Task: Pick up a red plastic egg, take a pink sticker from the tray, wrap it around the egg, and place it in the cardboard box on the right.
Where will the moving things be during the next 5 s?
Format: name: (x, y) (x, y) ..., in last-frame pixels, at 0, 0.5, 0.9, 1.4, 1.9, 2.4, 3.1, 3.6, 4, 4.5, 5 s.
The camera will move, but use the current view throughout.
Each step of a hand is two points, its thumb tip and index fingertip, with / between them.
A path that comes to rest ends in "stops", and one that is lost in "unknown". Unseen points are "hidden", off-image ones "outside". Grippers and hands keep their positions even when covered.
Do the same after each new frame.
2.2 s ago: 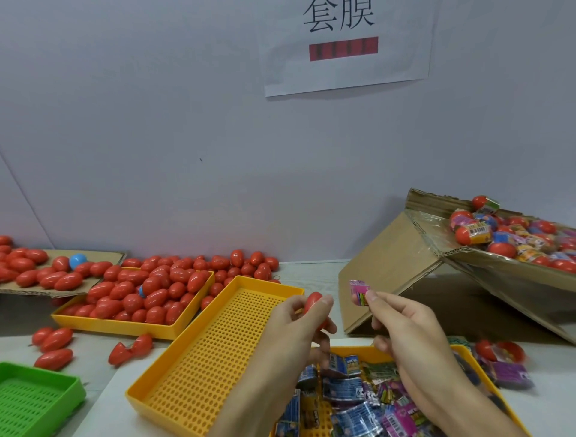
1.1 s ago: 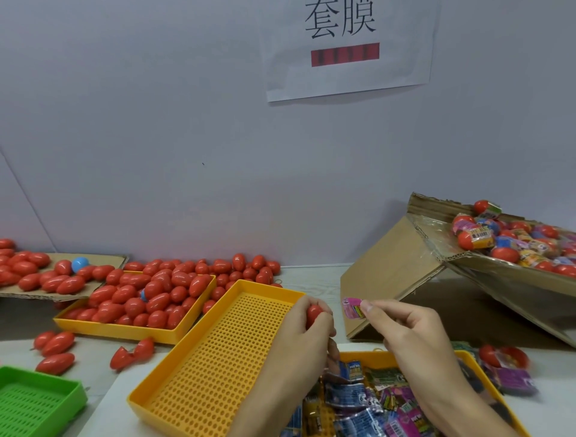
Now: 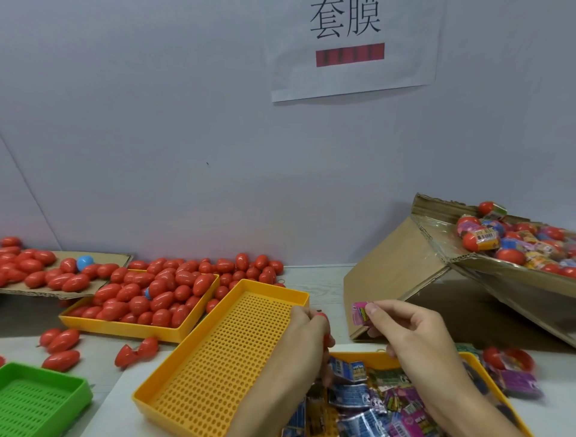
red plastic egg: (322, 323) (336, 318) (341, 316) (346, 317) (345, 318) (345, 320) (351, 327) (346, 313) stops
pink sticker sleeve: (361, 314) (354, 311) (358, 309) (356, 307) (356, 309) (355, 314) (351, 321) (349, 307) (347, 309) (355, 314) (353, 309)
left hand: (322, 319)/(324, 323) (348, 317)/(340, 309) (353, 321)/(341, 300) (361, 326)/(347, 306) (358, 334)/(341, 307) (357, 338)/(342, 308) (352, 312)/(361, 308) (340, 301)/(346, 300) (343, 303)/(349, 298) (365, 323)/(354, 304) (366, 321)/(353, 302)
right hand: (369, 303)/(359, 305) (361, 305)/(352, 303) (362, 305)/(357, 298) (362, 310)/(357, 297) (363, 313)/(355, 301) (361, 317)/(354, 304) (355, 322)/(345, 311) (355, 325)/(357, 283) (351, 327)/(352, 286) (361, 317)/(348, 305) (363, 312)/(349, 298)

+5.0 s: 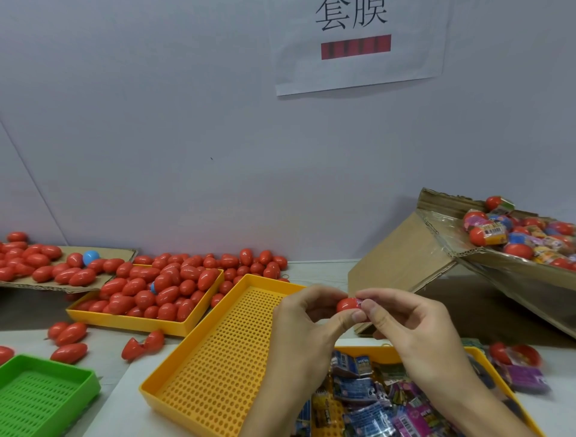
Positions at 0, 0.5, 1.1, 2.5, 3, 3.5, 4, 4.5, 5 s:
red plastic egg: (349, 308) (350, 311) (350, 305) (350, 309) (343, 305) (339, 296) (338, 296) (354, 310) (353, 313)
pink sticker sleeve: (359, 304) (360, 305) (364, 298) (363, 301) (358, 298) (353, 288) (355, 293) (368, 308) (364, 306)
left hand: (373, 315)/(359, 297) (376, 320)/(360, 301) (372, 310)/(359, 297) (378, 320)/(357, 299) (369, 306)/(362, 295) (356, 293)/(349, 281) (355, 295)/(348, 282) (377, 315)/(363, 295) (381, 321)/(363, 301)
right hand: (369, 306)/(354, 293) (365, 306)/(359, 291) (369, 302)/(368, 298) (372, 305)/(357, 297) (366, 307)/(354, 297) (367, 305)/(358, 287) (369, 304)/(359, 294) (380, 301)/(366, 286) (373, 302)/(361, 295)

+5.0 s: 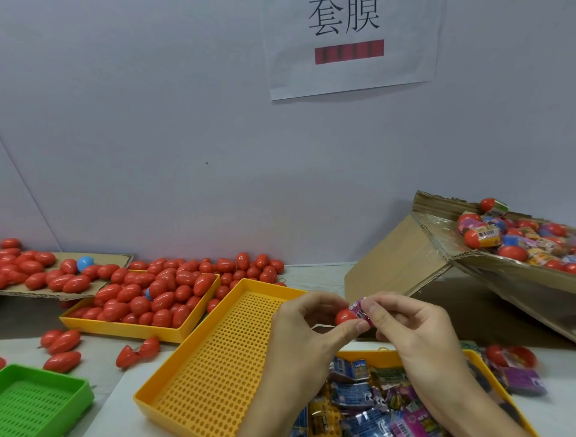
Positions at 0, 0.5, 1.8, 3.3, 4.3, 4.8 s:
red plastic egg: (348, 318) (339, 307) (342, 315) (336, 318) (347, 310) (345, 312)
pink sticker sleeve: (360, 310) (350, 300) (346, 308) (336, 313) (348, 310) (346, 316)
left hand: (376, 326)/(359, 305) (360, 306)/(353, 295) (361, 306)/(359, 333) (355, 307)/(359, 329) (340, 291)/(365, 322) (335, 292)/(365, 321)
right hand: (369, 306)/(356, 299) (353, 315)/(348, 294) (332, 343)/(338, 297) (328, 339)/(334, 302) (336, 331)/(336, 290) (334, 330)/(333, 294)

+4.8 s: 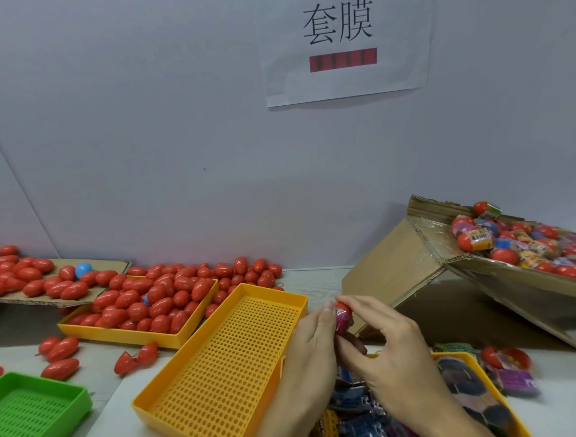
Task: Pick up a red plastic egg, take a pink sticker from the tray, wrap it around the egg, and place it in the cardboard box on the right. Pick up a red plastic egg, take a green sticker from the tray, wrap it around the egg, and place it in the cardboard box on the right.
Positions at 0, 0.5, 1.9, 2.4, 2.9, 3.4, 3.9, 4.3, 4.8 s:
red plastic egg: (341, 316) (339, 311) (418, 205) (449, 227) stops
pink sticker sleeve: (342, 320) (338, 314) hidden (448, 220) stops
red plastic egg: (275, 270) (275, 270) (275, 270) (282, 265) (289, 260) (296, 255) (320, 289) (339, 321) (305, 310)
left hand: (331, 297)/(360, 325) (324, 293)/(361, 320) (434, 184)/(403, 202) (278, 272)/(282, 263) (280, 268)/(271, 257) (299, 256)/(288, 252) (303, 269)/(322, 271) (330, 304)/(327, 311) (316, 304)/(310, 298)
right hand: (331, 334)/(328, 299) (330, 339)/(334, 294) (345, 319)/(337, 299) (340, 323)/(329, 304) (338, 327)/(325, 311) (340, 327)/(327, 311) (333, 327)/(337, 292) (342, 322)/(337, 309) (353, 312)/(343, 299)

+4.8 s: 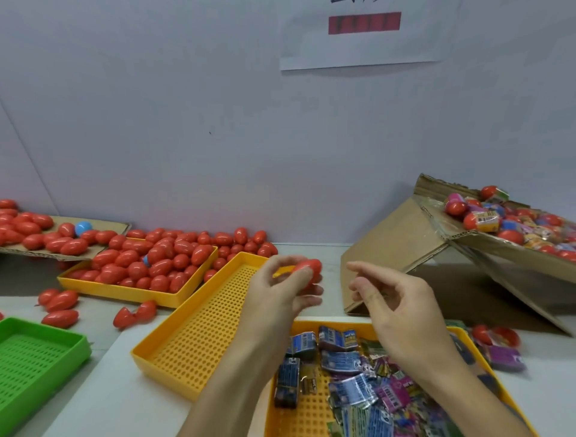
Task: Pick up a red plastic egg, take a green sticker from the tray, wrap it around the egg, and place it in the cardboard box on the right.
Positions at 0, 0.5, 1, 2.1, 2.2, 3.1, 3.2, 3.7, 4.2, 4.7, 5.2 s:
red plastic egg: (308, 271) (301, 279) (306, 284) (302, 295) (305, 302) (307, 294) (309, 297) (307, 290) (304, 289) (319, 297) (318, 298)
green sticker sleeve: hidden hidden hidden (351, 297) (359, 283) (345, 281) (344, 289) (338, 284) (337, 284) (345, 293) (345, 298)
pink sticker sleeve: hidden hidden hidden (334, 296) (337, 309) hidden hidden hidden hidden hidden hidden
left hand: (317, 270)/(311, 265) (309, 283)/(306, 269) (316, 290)/(318, 276) (346, 287)/(336, 303) (349, 301)/(339, 315) (347, 285)/(351, 301) (352, 292)/(350, 308) (326, 285)/(338, 286) (323, 284)/(332, 304) (337, 291)/(353, 290) (335, 291)/(342, 290)
right hand: (353, 280)/(345, 265) (353, 349)/(369, 334) (378, 311)/(378, 321) (355, 287)/(352, 286) (364, 280)/(360, 278) (354, 283)/(338, 284) (352, 280)/(332, 285) (348, 289)/(334, 294) (347, 288)/(342, 301) (360, 269)/(340, 296) (349, 283)/(332, 292)

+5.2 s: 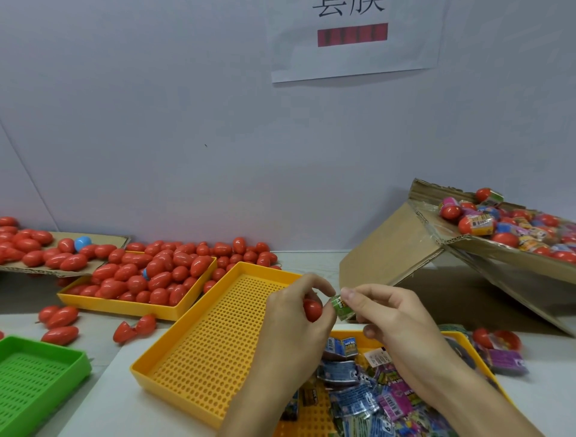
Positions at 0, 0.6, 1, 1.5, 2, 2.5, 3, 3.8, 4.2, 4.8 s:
red plastic egg: (312, 309) (310, 312) (314, 312) (315, 312) (314, 319) (309, 319) (307, 317) (332, 302) stops
green sticker sleeve: (342, 306) (339, 299) (342, 305) (350, 304) (347, 283) (339, 284) (331, 280) (350, 282) (354, 283) (355, 286)
left hand: (332, 299)/(339, 298) (340, 292)/(347, 316) (331, 298)/(340, 319) (345, 294)/(342, 308) (335, 276)/(351, 290) (340, 284)/(323, 300) (336, 282)/(324, 295) (353, 309)/(340, 289) (350, 301)/(339, 284) (353, 304)/(343, 289)
right hand: (345, 291)/(329, 301) (350, 292)/(340, 309) (344, 287)/(359, 323) (352, 288)/(353, 305) (353, 283)/(349, 293) (360, 283)/(349, 280) (343, 293)/(338, 285) (358, 282)/(351, 296) (363, 282)/(356, 290) (360, 286)/(351, 295)

